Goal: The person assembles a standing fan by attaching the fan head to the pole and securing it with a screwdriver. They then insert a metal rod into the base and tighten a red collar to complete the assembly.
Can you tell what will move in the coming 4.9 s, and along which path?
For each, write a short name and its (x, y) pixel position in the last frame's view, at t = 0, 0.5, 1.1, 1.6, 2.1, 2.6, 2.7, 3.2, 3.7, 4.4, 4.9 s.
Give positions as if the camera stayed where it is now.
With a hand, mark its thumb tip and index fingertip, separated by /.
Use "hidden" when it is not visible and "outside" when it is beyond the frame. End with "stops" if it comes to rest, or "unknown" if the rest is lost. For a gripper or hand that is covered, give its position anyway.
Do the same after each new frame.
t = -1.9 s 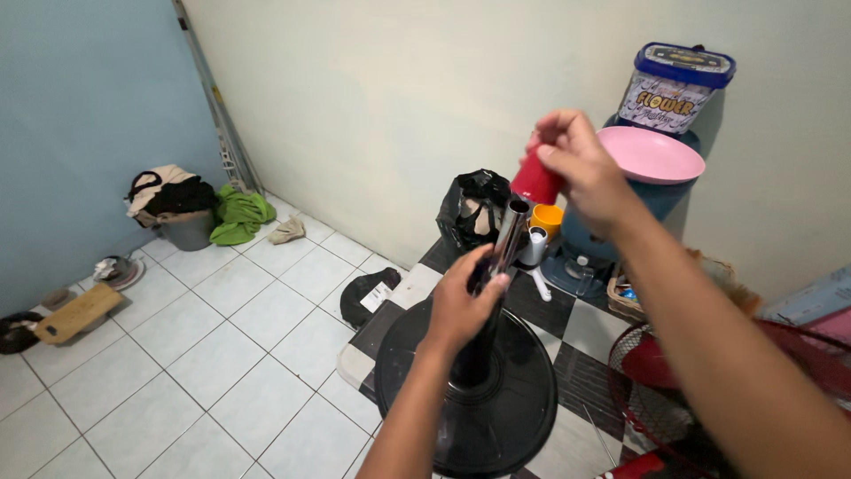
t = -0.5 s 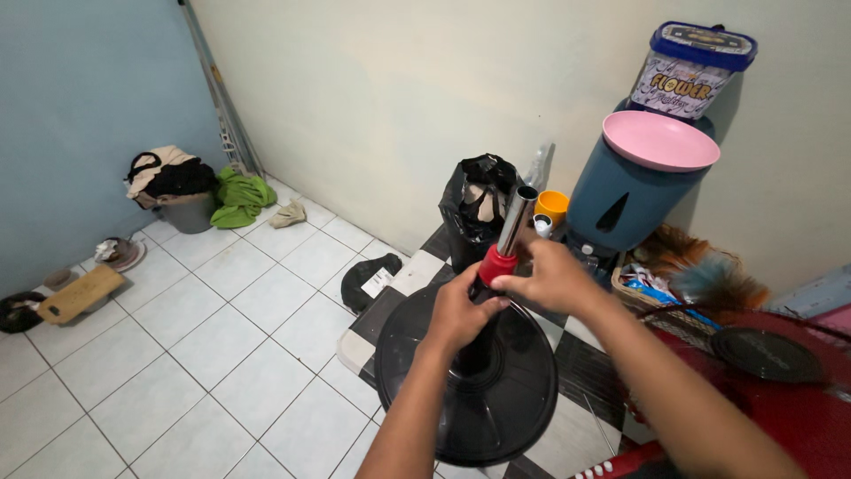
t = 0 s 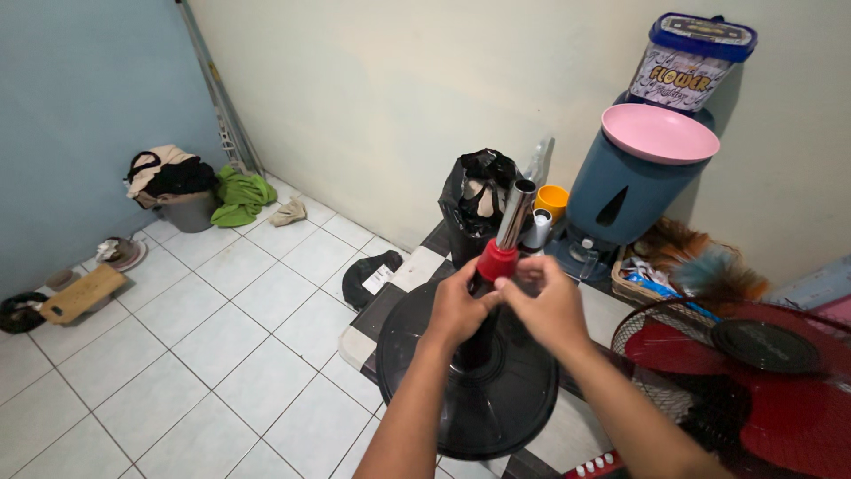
right hand: (496, 288)/(516, 258) (505, 295)/(516, 286) (507, 293)/(518, 278) (508, 292)/(517, 278) (506, 300)/(515, 282) (490, 310)/(509, 280) (495, 288)/(522, 258) (493, 285)/(512, 247) (478, 269)/(506, 244) (484, 271)/(495, 236) (480, 270)/(499, 251)

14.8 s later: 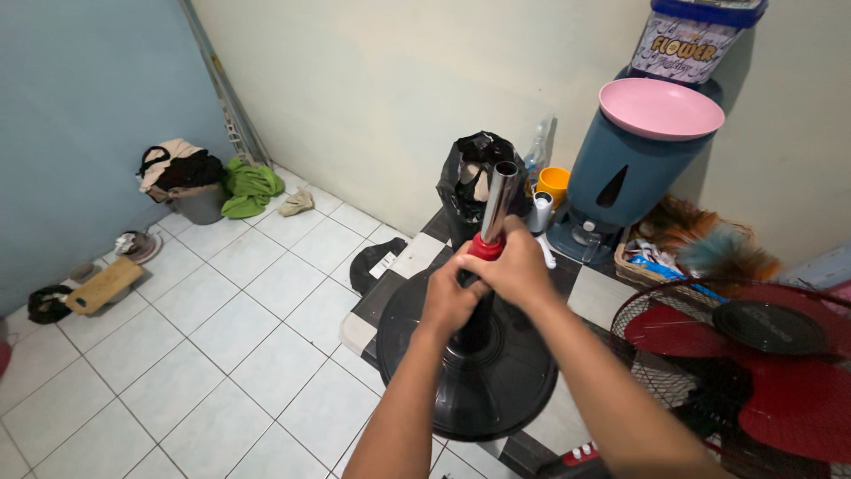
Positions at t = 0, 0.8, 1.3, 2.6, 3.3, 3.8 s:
red plastic collar: (485, 249) (483, 252) (479, 251) (525, 268) stops
red-bladed fan head with wire cage: (762, 370) (762, 370) (762, 370) (741, 368) (738, 386) (775, 398)
left hand: (493, 282)/(474, 238) (489, 282)/(470, 243) (483, 278)/(471, 242) (617, 468)/(594, 419) outside/(590, 448) outside/(596, 445)
right hand: (463, 261)/(484, 234) (473, 265)/(477, 235) (464, 259)/(486, 236) (656, 430)/(652, 425) (620, 405)/(623, 405) (660, 407)/(664, 407)

